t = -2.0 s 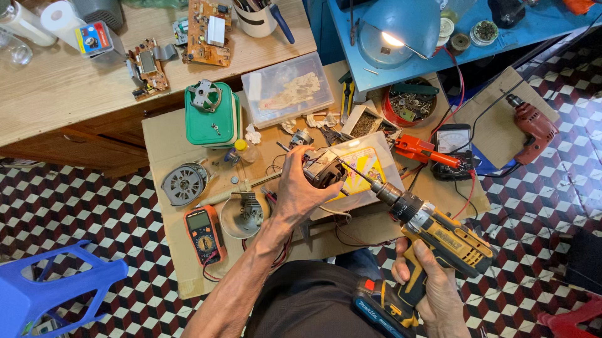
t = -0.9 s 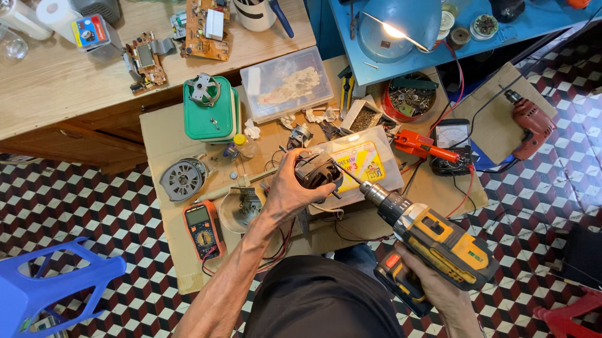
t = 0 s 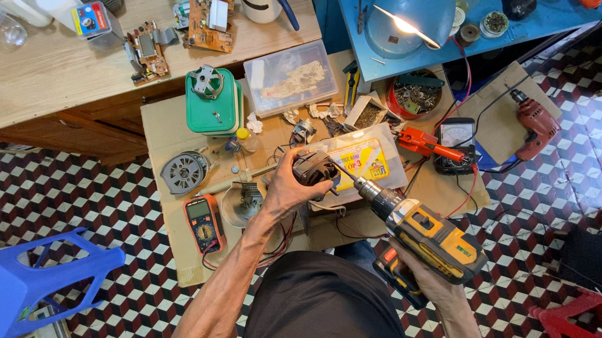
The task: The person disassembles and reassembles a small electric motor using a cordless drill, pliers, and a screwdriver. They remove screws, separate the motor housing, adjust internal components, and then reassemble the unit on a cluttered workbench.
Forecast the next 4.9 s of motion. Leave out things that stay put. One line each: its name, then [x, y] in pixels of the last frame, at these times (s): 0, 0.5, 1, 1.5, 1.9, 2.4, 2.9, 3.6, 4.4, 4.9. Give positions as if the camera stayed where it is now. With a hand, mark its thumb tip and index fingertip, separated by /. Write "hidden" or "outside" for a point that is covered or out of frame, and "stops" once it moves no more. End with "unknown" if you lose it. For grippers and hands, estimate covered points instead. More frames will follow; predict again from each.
small metal electric motor: [314, 169] [311, 174] [283, 179] [301, 201] [313, 190] [288, 222] [304, 273] [320, 316] [271, 311] [254, 292]
yellow and black cordless drill: [428, 239] [405, 252] [483, 260] [429, 193] stops
left hand: [330, 186]/[307, 150] [323, 192]/[305, 152] [277, 172]/[275, 163] [286, 189]/[300, 189] [281, 171]/[334, 167] [250, 206]/[307, 203] [272, 268]/[314, 234] [323, 326]/[315, 295] [260, 310]/[274, 304] [258, 289]/[254, 281]
right hand: [400, 251]/[401, 239] [407, 264]/[405, 234] [462, 255]/[468, 248] [423, 190]/[412, 192] [402, 194]/[382, 193] [352, 220]/[350, 238] [367, 246]/[370, 245] [344, 259]/[358, 276] [305, 262]/[306, 264] [351, 235]/[353, 232]

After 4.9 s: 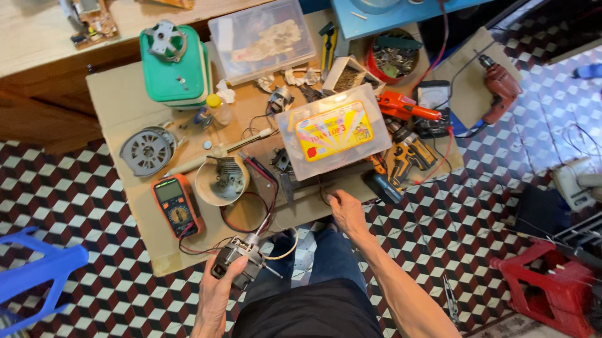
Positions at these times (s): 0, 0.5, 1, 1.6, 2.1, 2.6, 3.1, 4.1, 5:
small metal electric motor: [239, 262] [293, 237] [336, 230] [351, 230] [354, 206] [349, 193] [321, 183] [319, 176] [313, 199]
red and black needle-nose pliers: hidden hidden hidden [369, 139] [413, 144] [472, 108] [479, 66] [370, 126] [321, 132]
orange utility knife: [378, 163] [378, 163] [355, 159] [389, 176] stops
left hand: [243, 258]/[236, 252] [301, 234]/[282, 230] [344, 224]/[322, 226] [361, 223]/[333, 226] [367, 202]/[335, 197] [345, 191]/[339, 179] [323, 179]/[308, 170] [328, 173]/[306, 163] [293, 198]/[306, 188]
right hand: [332, 195]/[333, 193] [393, 148]/[388, 143] [359, 162]/[359, 163] [364, 141]/[367, 143] [426, 143]/[421, 157] [474, 108]/[451, 95] [495, 63]/[473, 47] [372, 140]/[371, 135] [350, 150]/[341, 148]

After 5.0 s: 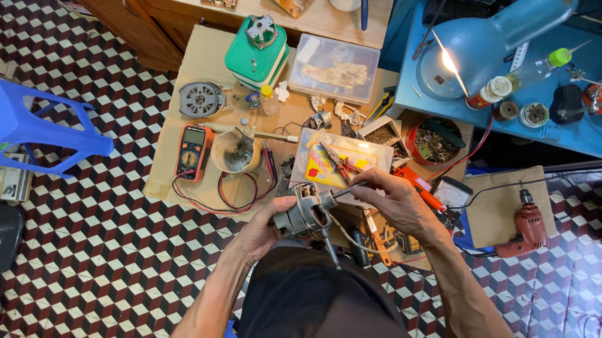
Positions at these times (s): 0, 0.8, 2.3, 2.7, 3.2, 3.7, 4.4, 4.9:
small metal electric motor: [304, 212] [316, 212] [309, 189] [312, 190] [300, 202] [296, 207] [313, 206] [328, 195]
red and black needle-nose pliers: [340, 164] [340, 164] [413, 195] [425, 185] [401, 191] [392, 168] [340, 172] [340, 172]
left hand: [288, 199]/[305, 201] [311, 213]/[318, 191] [329, 213]/[298, 163] [331, 212]/[299, 165] [273, 182]/[313, 195] [266, 188]/[308, 201] [311, 210]/[312, 186] [335, 220]/[322, 177]
right hand: [358, 193]/[353, 189] [372, 190]/[366, 205] [398, 212]/[402, 195] [406, 194]/[409, 193] [388, 186]/[392, 176] [376, 174]/[382, 172] [363, 175]/[352, 181] [383, 172]/[375, 179]

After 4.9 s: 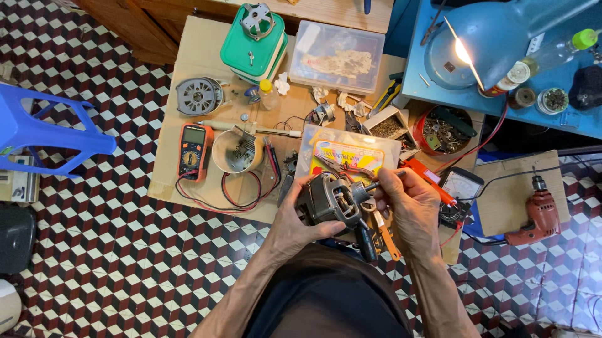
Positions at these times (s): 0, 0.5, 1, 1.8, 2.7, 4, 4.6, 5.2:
small metal electric motor: [331, 201] [344, 187] [347, 160] [300, 123] [313, 132] [349, 115] [347, 129] [306, 118]
red and black needle-nose pliers: [345, 170] [345, 170] [344, 170] [342, 170] [381, 153] [399, 117] [365, 121] [407, 151]
left hand: [340, 229]/[325, 181] [353, 214]/[336, 161] [338, 158]/[345, 138] [287, 115]/[295, 119] [301, 122]/[311, 130] [362, 146]/[345, 82] [364, 147]/[346, 98] [300, 110]/[304, 116]
right hand: [389, 174]/[380, 181] [410, 158]/[401, 163] [420, 155]/[407, 161] [346, 187]/[356, 167] [374, 168]/[378, 159] [378, 142]/[402, 98] [371, 145]/[390, 111] [380, 171]/[383, 157]

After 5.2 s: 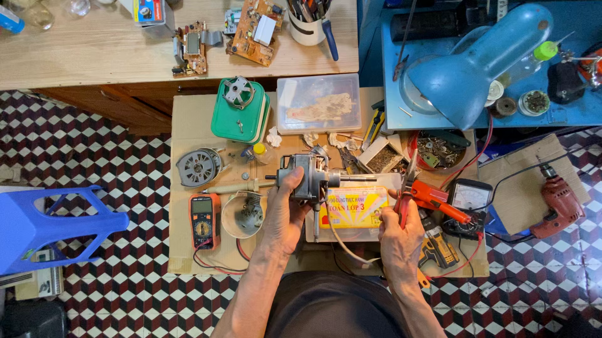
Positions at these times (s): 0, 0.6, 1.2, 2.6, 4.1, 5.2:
small metal electric motor: [303, 177] [303, 178] [312, 194] [325, 194] [323, 199] [324, 203]
red and black needle-nose pliers: [406, 191] [378, 192] [364, 221] stops
left hand: [296, 175]/[301, 173] [295, 172]/[300, 171] [300, 186]/[308, 186] [317, 186]/[324, 189] [313, 189]/[322, 192] [312, 190]/[323, 193]
right hand: [385, 210]/[384, 193] [368, 211]/[370, 198] [369, 200]/[361, 202] [385, 193]/[386, 219] [384, 217]/[382, 226] [384, 222]/[385, 217]

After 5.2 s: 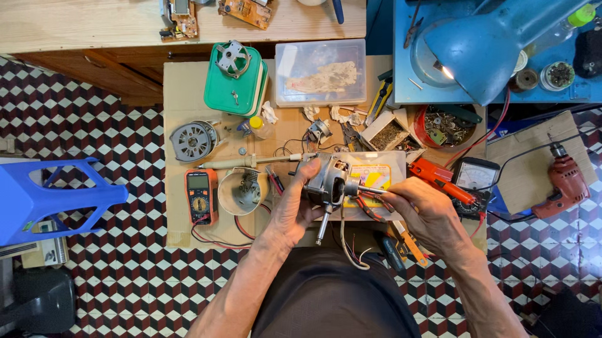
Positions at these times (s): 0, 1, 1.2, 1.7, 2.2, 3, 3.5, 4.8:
small metal electric motor: [325, 180] [324, 177] [324, 178] [325, 180] [326, 179] [324, 175] [326, 174] [238, 183]
red and black needle-nose pliers: [370, 205] [370, 205] [370, 205] [370, 205] [370, 205] [370, 205] [370, 205] [348, 191]
left hand: [312, 166]/[325, 169] [313, 166]/[325, 168] [312, 167]/[325, 170] [313, 167]/[325, 170] [315, 168]/[325, 169] [312, 165]/[322, 166] [314, 167]/[327, 168] [239, 185]/[224, 165]
right hand: [390, 201]/[390, 195] [378, 201]/[384, 185] [379, 201]/[377, 193] [380, 204]/[382, 199] [401, 183]/[379, 199] [389, 190]/[383, 210] [396, 180]/[390, 207] [358, 210]/[364, 187]

